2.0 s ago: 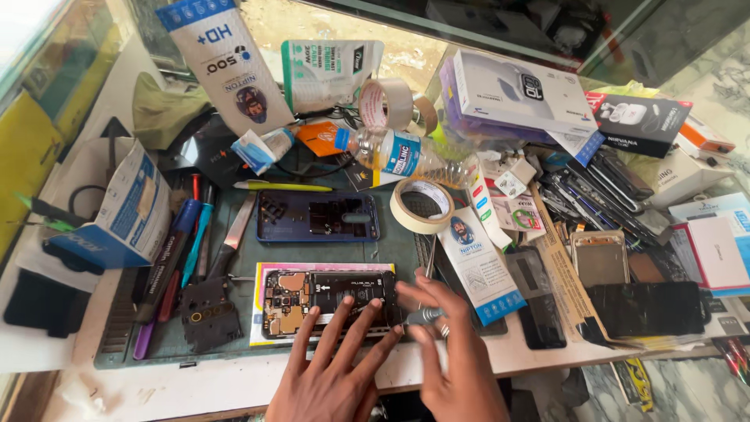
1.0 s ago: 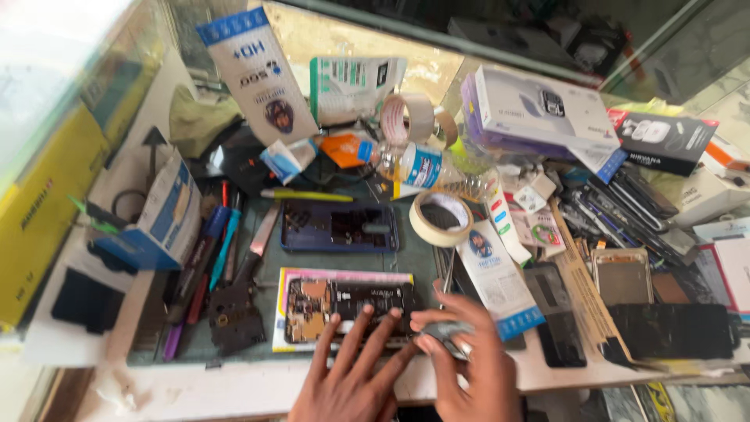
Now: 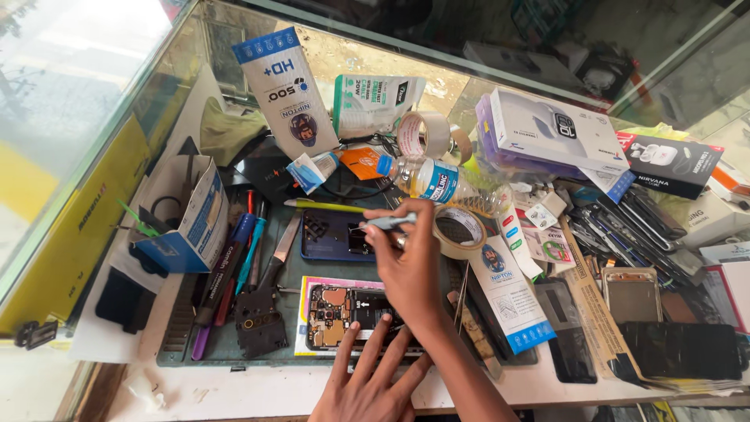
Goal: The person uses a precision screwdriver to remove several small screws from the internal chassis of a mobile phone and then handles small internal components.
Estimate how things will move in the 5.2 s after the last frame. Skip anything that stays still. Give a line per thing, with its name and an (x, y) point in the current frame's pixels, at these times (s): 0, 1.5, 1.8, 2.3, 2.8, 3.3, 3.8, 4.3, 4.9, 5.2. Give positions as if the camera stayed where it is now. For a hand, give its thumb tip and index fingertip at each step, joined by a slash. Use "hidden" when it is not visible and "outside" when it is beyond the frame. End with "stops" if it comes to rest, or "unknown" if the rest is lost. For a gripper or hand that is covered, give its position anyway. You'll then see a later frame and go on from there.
grey precision screwdriver: (388, 222) (477, 326) (468, 324) (468, 328) (475, 330) stops
left hand: (402, 392)/(420, 348) (409, 385)/(417, 322) (408, 385)/(416, 319) (408, 386)/(415, 321) (409, 385)/(414, 320) (413, 382)/(418, 309) (413, 376)/(419, 313) stops
right hand: (372, 226)/(395, 214) (457, 327)/(495, 316) (447, 329)/(486, 312) (447, 330)/(485, 317) (456, 328)/(496, 318) stops

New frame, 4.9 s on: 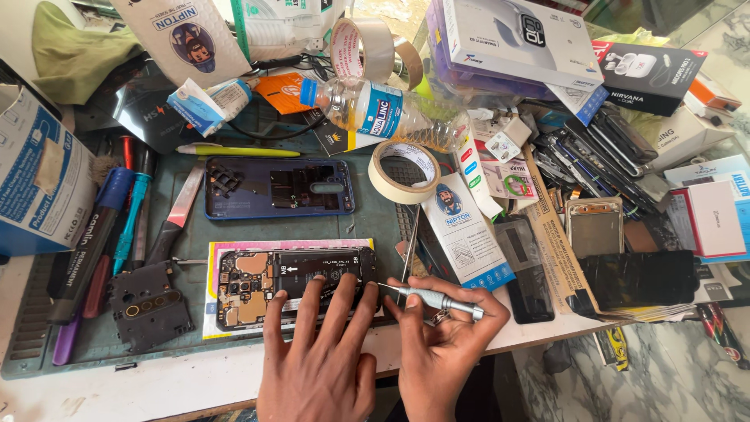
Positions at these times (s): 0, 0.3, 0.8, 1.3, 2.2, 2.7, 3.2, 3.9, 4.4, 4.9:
grey precision screwdriver: (435, 299) (434, 300) (423, 295) (407, 272) (417, 273) (413, 261) (410, 267) (419, 279) (436, 286) (421, 264)
left hand: (360, 354)/(364, 284) (362, 356)/(368, 286) (370, 359)/(359, 287) (367, 365)/(356, 293) (366, 368)/(356, 292) (367, 362)/(358, 289) (369, 365)/(363, 291) (365, 371)/(364, 297) (363, 367)/(370, 298) (245, 203)/(225, 189)
right hand: (410, 299)/(458, 287) (411, 299)/(457, 288) (396, 298)/(436, 275) (388, 276)/(397, 237) (400, 277)/(418, 250) (388, 283)/(398, 237) (388, 280)/(403, 224) (401, 292)/(417, 228) (424, 295)/(474, 239) (422, 274)/(428, 247)

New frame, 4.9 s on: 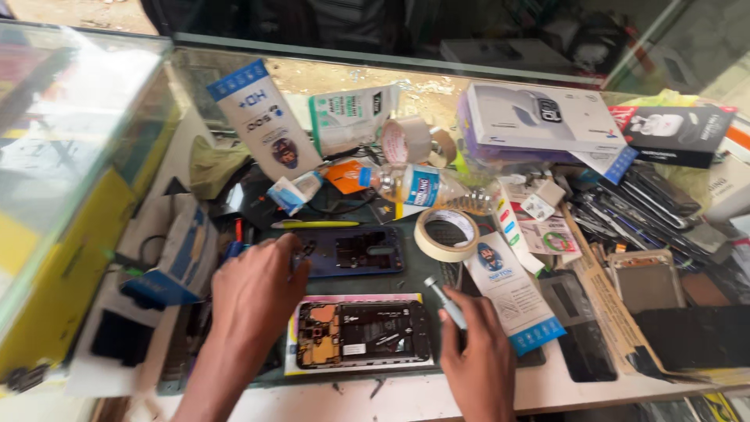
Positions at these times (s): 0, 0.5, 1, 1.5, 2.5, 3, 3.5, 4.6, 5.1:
grey precision screwdriver: (449, 306) (446, 315) (430, 315) stops
small black camera module: (306, 247) (307, 245) (333, 327) (309, 328) stops
left hand: (307, 263)/(294, 254) (314, 243)/(296, 250) (319, 334)/(329, 348) (235, 357)/(239, 346) (269, 375)/(266, 363) (270, 376)/(267, 365) (271, 376)/(269, 363) (270, 376)/(269, 365) (296, 379)/(282, 344)
right hand: (446, 313)/(449, 290) (440, 315)/(449, 297) (373, 352)/(380, 310) (301, 351)/(297, 314) (293, 350)/(300, 320) (289, 354)/(298, 317) (290, 353)/(300, 324) (286, 357)/(298, 323) (298, 348)/(293, 319)

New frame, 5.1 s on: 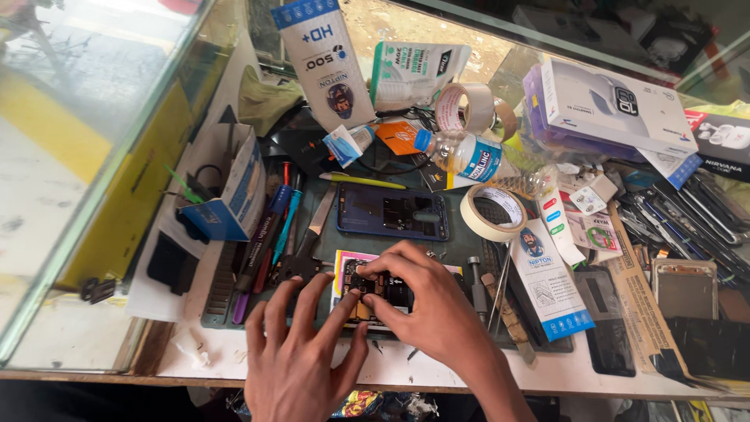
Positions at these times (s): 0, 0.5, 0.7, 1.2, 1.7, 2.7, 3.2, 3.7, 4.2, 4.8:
black plastic motherboard cover: (298, 274) (298, 274) (298, 274) (298, 274) (316, 282) (385, 296) (381, 290) (382, 291) (377, 292) (374, 289)
left hand: (359, 328)/(349, 292) (362, 332)/(352, 302) (362, 331)/(352, 298) (295, 301)/(275, 272) (323, 313)/(315, 258) (385, 339)/(368, 259) (381, 330)/(368, 251) (382, 326)/(370, 251) (380, 327)/(364, 252) (376, 318)/(370, 257)
right hand: (367, 299)/(365, 271) (374, 294)/(373, 279) (375, 296)/(371, 274) (485, 306)/(497, 277) (486, 304)/(499, 286) (487, 303)/(502, 287) (500, 301)/(511, 282) (413, 296)/(410, 278) (410, 298)/(403, 274) (396, 305)/(400, 261)

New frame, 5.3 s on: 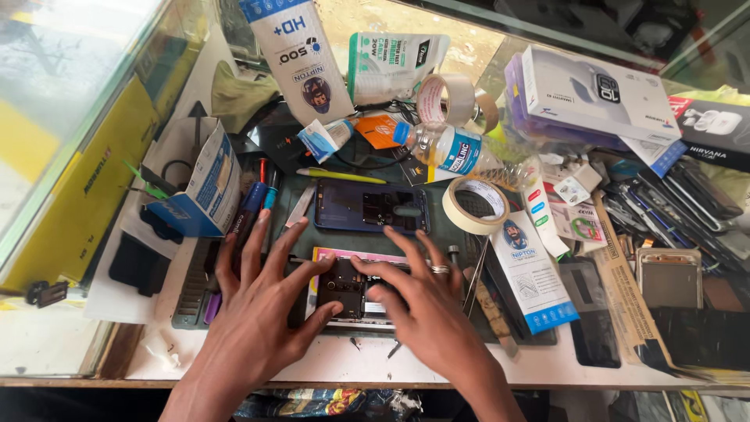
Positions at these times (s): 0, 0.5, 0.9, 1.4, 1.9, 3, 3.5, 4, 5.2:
grey precision screwdriver: (456, 272) (456, 272) (456, 272) (456, 272) (456, 272) (482, 244) (386, 191) (386, 188) (402, 294)
left hand: (336, 309)/(328, 261) (326, 305)/(332, 269) (327, 307)/(328, 268) (321, 302)/(308, 236) (340, 339)/(335, 293) (330, 343)/(331, 303) (335, 343)/(328, 306) (336, 342)/(326, 304) (342, 347)/(335, 307)
right hand: (368, 294)/(361, 265) (347, 313)/(361, 267) (347, 309)/(349, 256) (343, 320)/(346, 265) (351, 317)/(345, 262) (500, 240)/(515, 223) (370, 198)/(390, 168) (373, 192)/(395, 162) (382, 306)/(416, 256)

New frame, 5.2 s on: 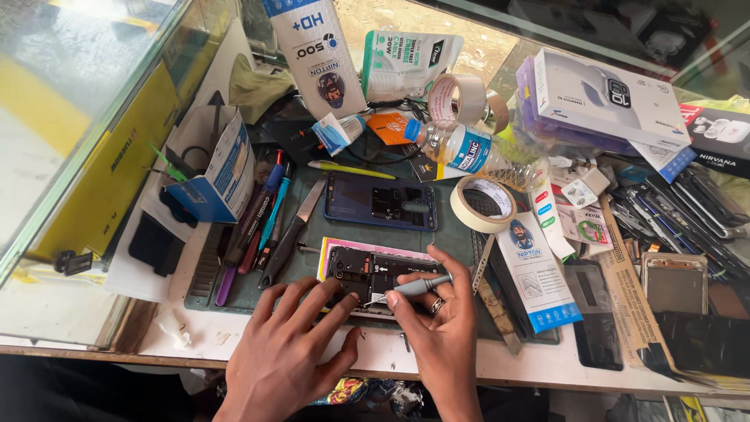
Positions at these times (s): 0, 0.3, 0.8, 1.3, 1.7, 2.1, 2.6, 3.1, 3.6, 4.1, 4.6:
grey precision screwdriver: (412, 287) (412, 290) (412, 295) (408, 307) (377, 304) (375, 304) (373, 305) (369, 310) (363, 306) (371, 305) (366, 317)
left hand: (353, 336)/(347, 297) (351, 338)/(348, 298) (349, 339)/(346, 300) (348, 344)/(348, 300) (347, 343)/(345, 299) (344, 343)/(340, 300) (341, 335)/(340, 298) (339, 339)/(333, 303) (336, 336)/(332, 298) (337, 336)/(333, 297) (330, 338)/(336, 301)
right hand: (392, 298)/(427, 251) (391, 301)/(427, 252) (393, 308)/(434, 259) (390, 317)/(426, 272) (370, 320)/(387, 255) (354, 322)/(335, 287) (370, 331)/(365, 282) (354, 319)/(354, 268) (374, 313)/(353, 279) (360, 319)/(366, 276) (355, 318)/(347, 272)

